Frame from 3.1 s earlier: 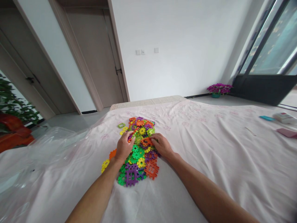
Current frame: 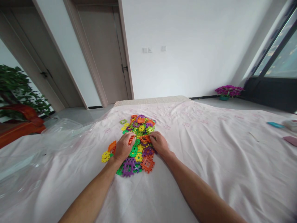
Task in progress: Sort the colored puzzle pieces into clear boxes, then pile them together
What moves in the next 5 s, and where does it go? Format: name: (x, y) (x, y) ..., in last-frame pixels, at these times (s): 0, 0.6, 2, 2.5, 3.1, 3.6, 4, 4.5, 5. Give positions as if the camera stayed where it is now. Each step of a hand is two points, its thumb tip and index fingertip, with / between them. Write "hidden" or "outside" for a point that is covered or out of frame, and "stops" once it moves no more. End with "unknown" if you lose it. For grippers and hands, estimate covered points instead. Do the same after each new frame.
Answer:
pile of colorful puzzle pieces: (137, 146) (138, 145) (138, 145) (138, 145) (138, 139) stops
left hand: (135, 138)/(136, 136) (134, 138)/(135, 135) (141, 142)/(142, 138) (146, 158)/(147, 143) (138, 153)/(143, 145) (135, 131)/(135, 127) (130, 154)/(125, 137) (133, 148)/(134, 135) (138, 133)/(136, 128)
right hand: (151, 137)/(148, 137) (151, 137)/(148, 137) (151, 137)/(148, 136) (151, 137)/(148, 136) (152, 137)/(149, 135) (153, 135)/(150, 133) (152, 136)/(150, 132) (150, 138)/(148, 133) (151, 136)/(149, 130)

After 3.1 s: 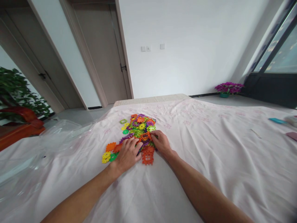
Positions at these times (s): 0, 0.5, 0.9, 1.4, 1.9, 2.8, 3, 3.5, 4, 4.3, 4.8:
left hand: (139, 152)/(144, 145) (136, 130)/(135, 127) (131, 154)/(126, 137) (133, 147)/(134, 135) (138, 132)/(136, 127) (141, 138)/(140, 132) (139, 135)/(136, 131) (134, 131)/(132, 128) (137, 134)/(137, 126) (143, 140)/(141, 132) (135, 132)/(131, 127)
right hand: (153, 136)/(149, 134) (154, 134)/(151, 132) (153, 135)/(151, 131) (150, 137)/(148, 132) (152, 135)/(149, 129) (150, 135)/(148, 133) (150, 135)/(148, 134) (154, 132)/(151, 130) (154, 132)/(153, 126) (148, 138)/(146, 130) (151, 136)/(149, 128)

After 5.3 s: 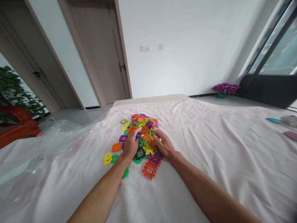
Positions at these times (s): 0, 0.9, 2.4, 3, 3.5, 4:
pile of colorful puzzle pieces: (142, 141) (138, 139) (139, 142) (137, 145) (135, 148) (135, 153)
left hand: (136, 138)/(141, 128) (160, 163)/(162, 147) (128, 114)/(135, 118) (125, 123)/(125, 121) (122, 124)/(128, 124) (129, 148)/(128, 128)
right hand: (155, 136)/(151, 131) (164, 129)/(159, 127) (144, 130)/(138, 121) (143, 117)/(145, 114) (138, 127)/(135, 125) (143, 144)/(136, 135)

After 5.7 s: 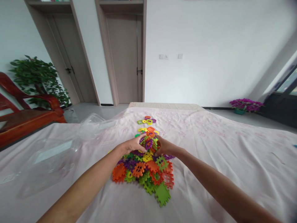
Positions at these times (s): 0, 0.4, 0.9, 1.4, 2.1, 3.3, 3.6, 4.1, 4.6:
pile of colorful puzzle pieces: (146, 162) (144, 161) (147, 161) (148, 158) (144, 159) (133, 151) (124, 151) (115, 152) (116, 154)
left hand: (147, 152)/(147, 134) (144, 150)/(144, 130) (131, 182)/(142, 151) (148, 161)/(150, 139) (131, 151)/(137, 137) (161, 194)/(166, 178) (148, 175)/(149, 162) (133, 161)/(134, 156) (126, 153)/(127, 146)

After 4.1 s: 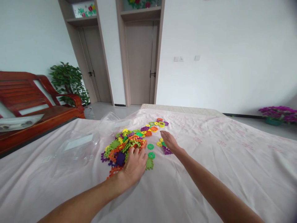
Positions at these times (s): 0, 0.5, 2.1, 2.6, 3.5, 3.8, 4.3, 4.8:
pile of colorful puzzle pieces: (128, 151) (130, 152) (133, 148) (132, 149) (134, 153) (136, 154) (142, 154) (140, 157)
left hand: (146, 162)/(146, 156) (140, 152)/(141, 146) (140, 152)/(142, 145) (139, 152)/(142, 145) (125, 167)/(122, 143) (133, 163)/(130, 137) (142, 151)/(139, 132) (121, 152)/(126, 137)
right hand: (161, 133)/(159, 132) (150, 137)/(146, 138) (155, 124)/(155, 122) (150, 121)/(148, 125) (141, 136)/(142, 136) (137, 135)/(140, 138) (143, 135)/(143, 134) (144, 133)/(142, 132)

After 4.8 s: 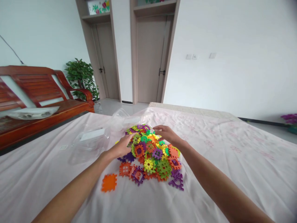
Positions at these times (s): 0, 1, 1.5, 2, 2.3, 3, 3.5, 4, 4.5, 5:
pile of colorful puzzle pieces: (149, 154) (151, 160) (147, 160) (147, 158) (148, 159) (149, 160) (149, 161) stops
left hand: (131, 148)/(137, 134) (150, 145)/(149, 138) (139, 154)/(137, 140) (149, 161)/(151, 149) (143, 153)/(148, 142) (157, 155)/(153, 145) unknown
right hand: (155, 131)/(153, 130) (154, 141)/(154, 139) (165, 166)/(160, 140) (167, 166)/(159, 149) (174, 156)/(172, 146) (175, 155)/(172, 149) stops

